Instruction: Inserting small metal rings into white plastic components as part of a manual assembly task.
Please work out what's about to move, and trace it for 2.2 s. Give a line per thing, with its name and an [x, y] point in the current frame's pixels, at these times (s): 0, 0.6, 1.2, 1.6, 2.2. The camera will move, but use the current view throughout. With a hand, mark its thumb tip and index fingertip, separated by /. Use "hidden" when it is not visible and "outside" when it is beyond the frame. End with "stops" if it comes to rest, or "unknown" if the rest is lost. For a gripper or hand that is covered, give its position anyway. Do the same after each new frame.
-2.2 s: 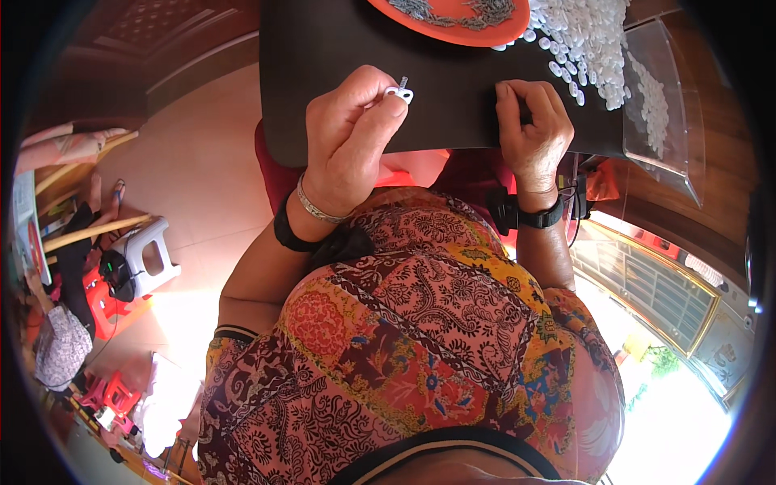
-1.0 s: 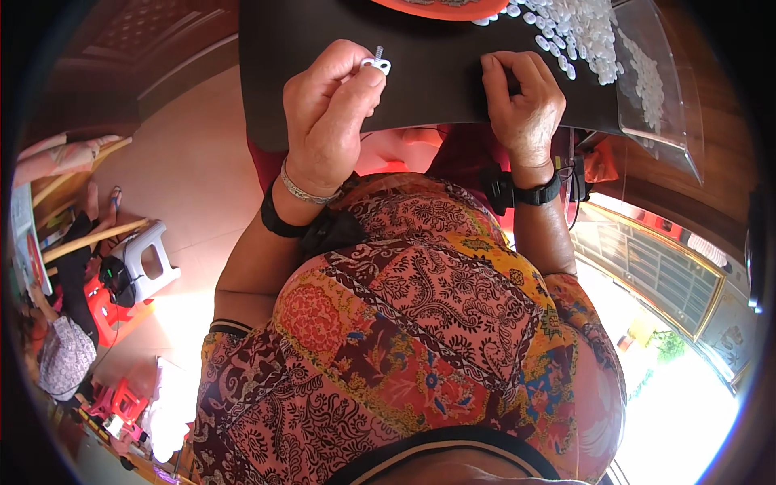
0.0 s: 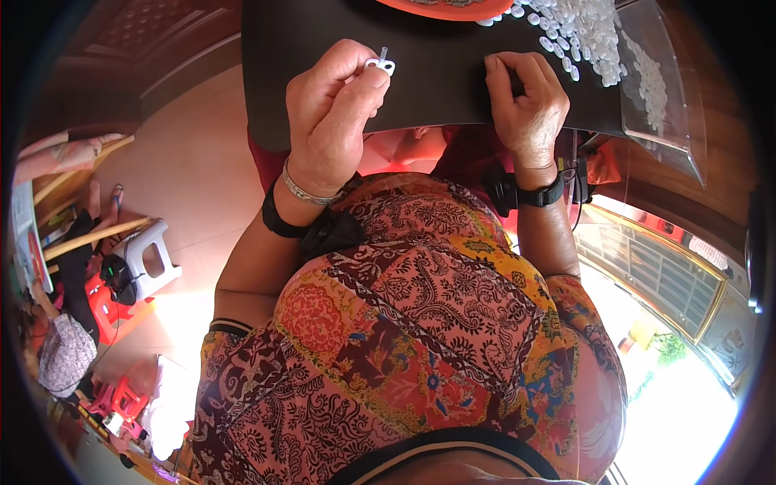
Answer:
right hand: [493, 63]/[498, 66] [495, 61]/[500, 64] [498, 62]/[504, 66] [494, 65]/[500, 66] [477, 66]/[484, 70]

